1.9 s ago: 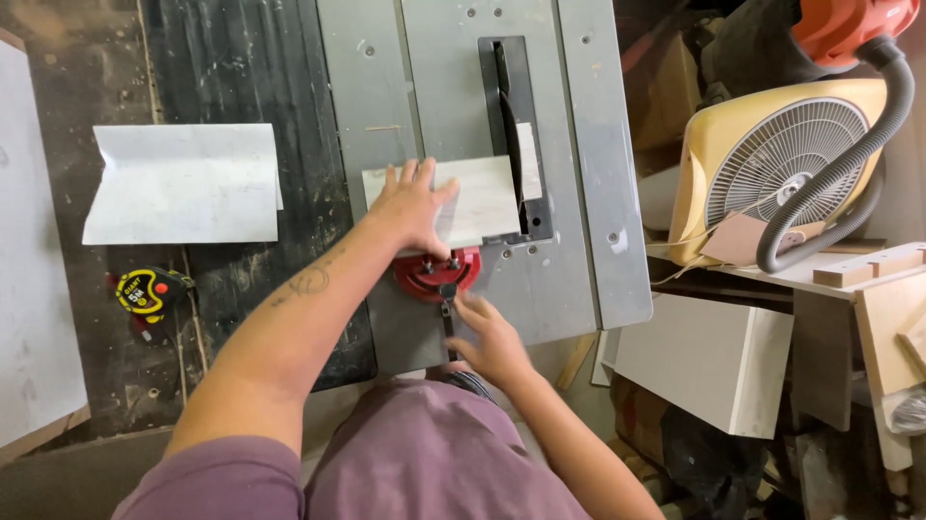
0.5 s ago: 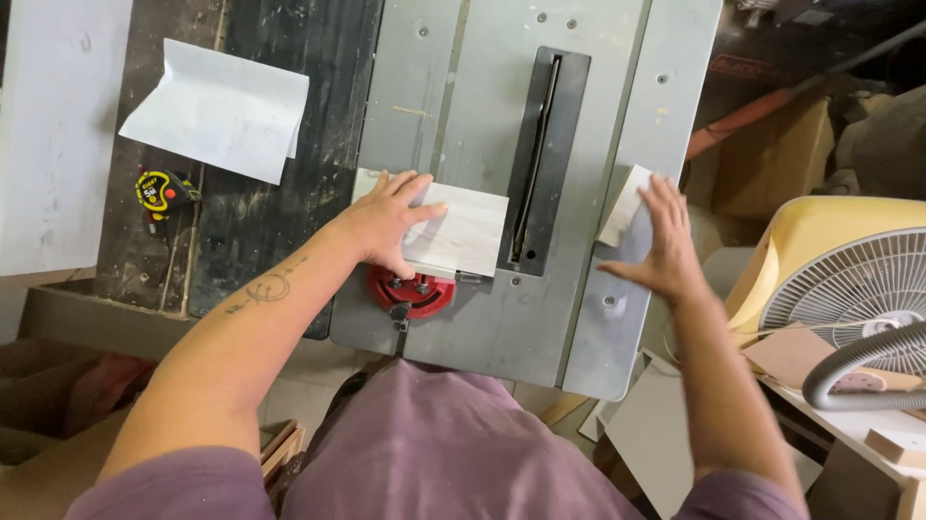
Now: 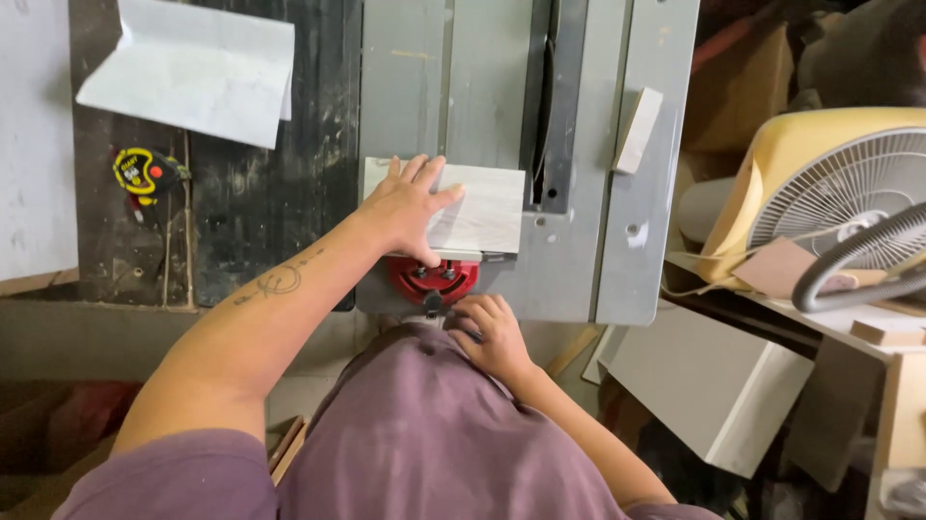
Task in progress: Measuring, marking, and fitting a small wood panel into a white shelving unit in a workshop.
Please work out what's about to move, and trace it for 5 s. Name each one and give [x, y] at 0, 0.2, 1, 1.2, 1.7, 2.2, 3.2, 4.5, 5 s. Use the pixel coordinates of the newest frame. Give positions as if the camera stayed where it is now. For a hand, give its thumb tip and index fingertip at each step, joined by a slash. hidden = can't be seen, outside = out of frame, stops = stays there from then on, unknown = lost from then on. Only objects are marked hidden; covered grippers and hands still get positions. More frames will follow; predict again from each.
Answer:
yellow and black tape measure: [142, 172] [142, 172] [142, 172] [142, 172] [143, 172] [338, 318] [407, 363] [551, 279] [559, 273]
left hand: [433, 268]/[462, 192] [432, 277]/[459, 202] [426, 278]/[457, 203] [433, 283]/[460, 208] [195, 191]/[126, 141] [359, 348]/[334, 293] [397, 382]/[371, 368] [394, 256]/[389, 262] [313, 235]/[302, 244]
right hand: [449, 331]/[452, 310] [440, 338]/[444, 318] [437, 322]/[447, 300] [438, 328]/[449, 306] [431, 357]/[440, 366] [345, 346]/[352, 292] [390, 404]/[396, 350] [522, 262]/[527, 264] [529, 253]/[537, 254]

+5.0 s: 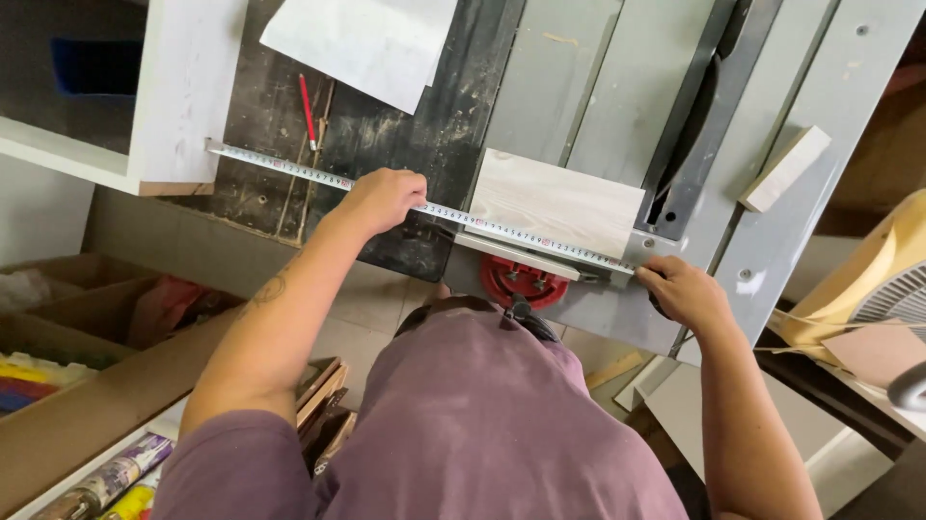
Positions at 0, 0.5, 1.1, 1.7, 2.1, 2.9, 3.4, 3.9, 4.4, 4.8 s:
yellow and black tape measure: [661, 296] [645, 295] [640, 291] [666, 296] [654, 285] [646, 286] stops
left hand: [423, 199]/[411, 206] [462, 224]/[452, 228] [457, 221]/[453, 215] [270, 168]/[270, 155] [460, 219]/[453, 225] [472, 227]/[462, 232] [457, 224]/[452, 226] [456, 221]/[457, 227] [461, 222]/[464, 226] [463, 222]/[465, 224]
right hand: [634, 267]/[638, 270] [617, 269]/[618, 276] [612, 266]/[611, 273] [646, 271]/[640, 285] [626, 261]/[628, 273] [619, 263]/[618, 272] [615, 257]/[615, 270] [615, 264]/[612, 271] stops

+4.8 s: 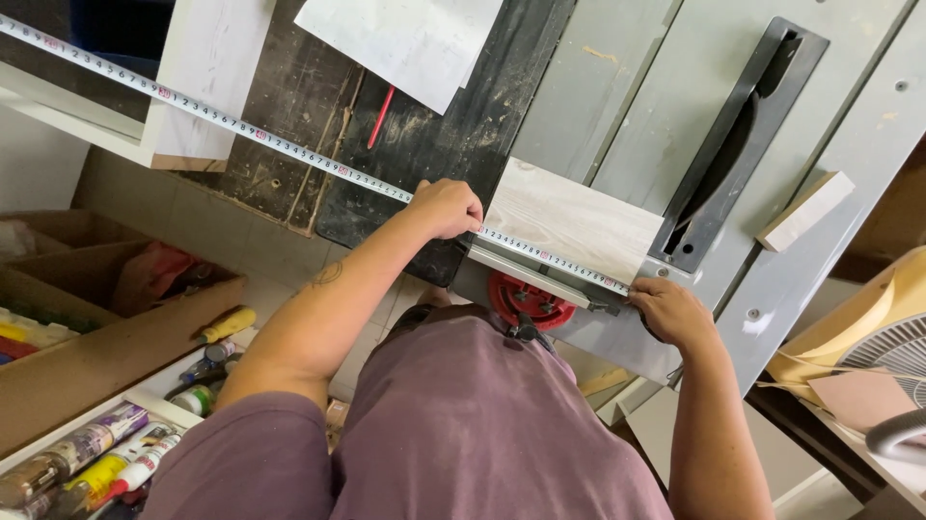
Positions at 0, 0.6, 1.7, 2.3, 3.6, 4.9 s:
yellow and black tape measure: [653, 318] [652, 313] [653, 316] [655, 318] [609, 357] [558, 394]
left hand: [478, 227]/[479, 230] [479, 223]/[479, 225] [474, 225]/[473, 227] [477, 228]/[479, 228] [502, 284]/[497, 296] [527, 346]/[522, 341]
right hand: [630, 293]/[622, 294] [629, 291]/[621, 294] [630, 291]/[619, 295] [632, 295]/[622, 299] [591, 334]/[571, 318] [528, 355]/[526, 365]

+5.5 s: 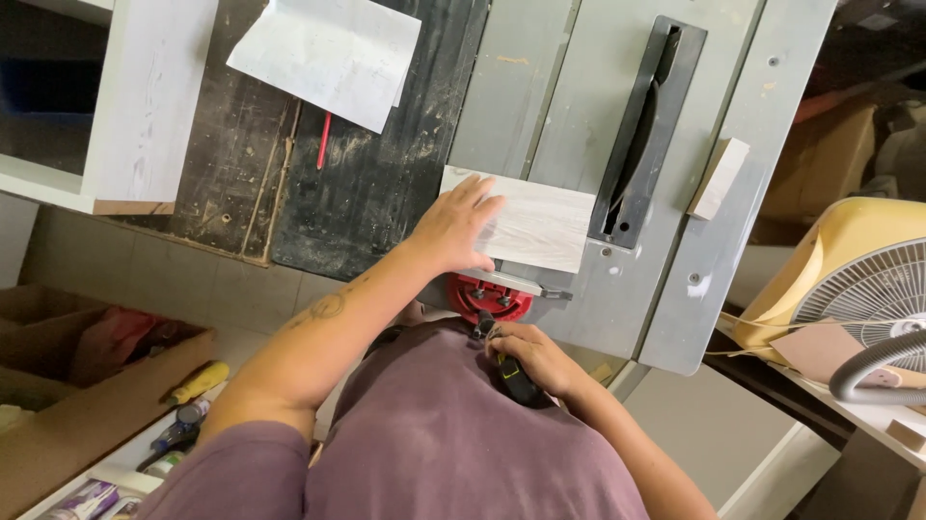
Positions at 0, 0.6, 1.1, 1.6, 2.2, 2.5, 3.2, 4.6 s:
small whitewashed wood panel: [514, 220] [510, 219] [447, 172] [268, 240] [181, 190] outside outside outside
yellow and black tape measure: [517, 377] [522, 375] [504, 338] [431, 193] [445, 209] stops
left hand: [490, 272]/[503, 203] [446, 252]/[488, 195] [410, 254]/[388, 191] [247, 322]/[278, 232] [169, 254]/[156, 278] outside outside outside
right hand: [493, 340]/[487, 358] [501, 341]/[497, 359] [476, 322]/[471, 318] [418, 203]/[433, 180] [219, 182]/[217, 165] [85, 95]/[84, 48] [78, 6]/outside [114, 16]/[119, 0]

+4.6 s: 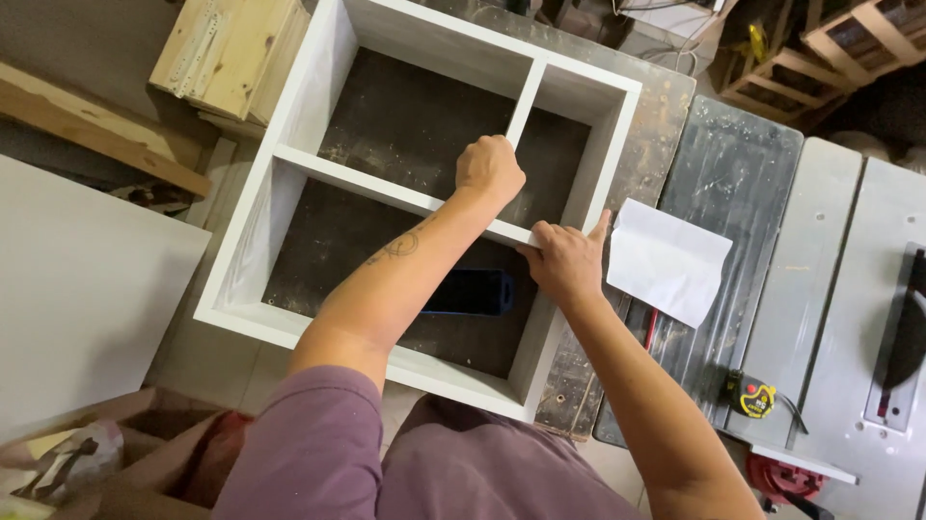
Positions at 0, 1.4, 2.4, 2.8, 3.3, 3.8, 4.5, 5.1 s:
small whitewashed wood panel: [518, 127] [520, 132] [502, 118] [501, 119] [492, 133] stops
left hand: [503, 168]/[497, 164] [530, 193]/[479, 182] [478, 172]/[475, 161] [506, 169]/[471, 158] [433, 216]/[443, 202] [434, 218]/[452, 185] [495, 407]/[481, 408] [579, 492]/[574, 487]
right hand: [523, 247]/[540, 241] [521, 248]/[541, 244] [523, 247]/[542, 243] [517, 248]/[539, 242] [521, 249]/[542, 244] [525, 248]/[543, 240] [558, 263]/[560, 237] [578, 461]/[575, 455]

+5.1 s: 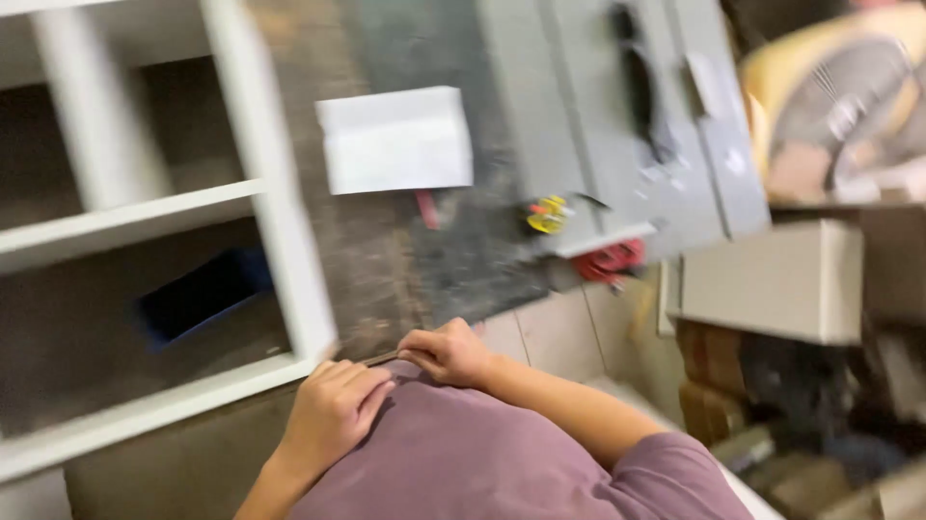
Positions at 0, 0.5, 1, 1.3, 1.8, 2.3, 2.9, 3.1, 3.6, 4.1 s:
long wood-grain board: hidden [586, 455] [586, 455] [586, 455] [594, 450] [596, 439] [615, 395] [637, 380] [586, 377] [561, 338]
left hand: [391, 385]/[386, 384] [490, 335]/[499, 319] [592, 405]/[593, 387] [614, 435]/[610, 420] unknown
right hand: [405, 356]/[403, 353] [561, 400]/[558, 402] outside [666, 513]/[667, 513] [587, 464]/[595, 482] [588, 459]/[590, 463] [683, 431]/[666, 416] [693, 402]/[676, 389] [719, 354]/[676, 333] [696, 351]/[709, 307]

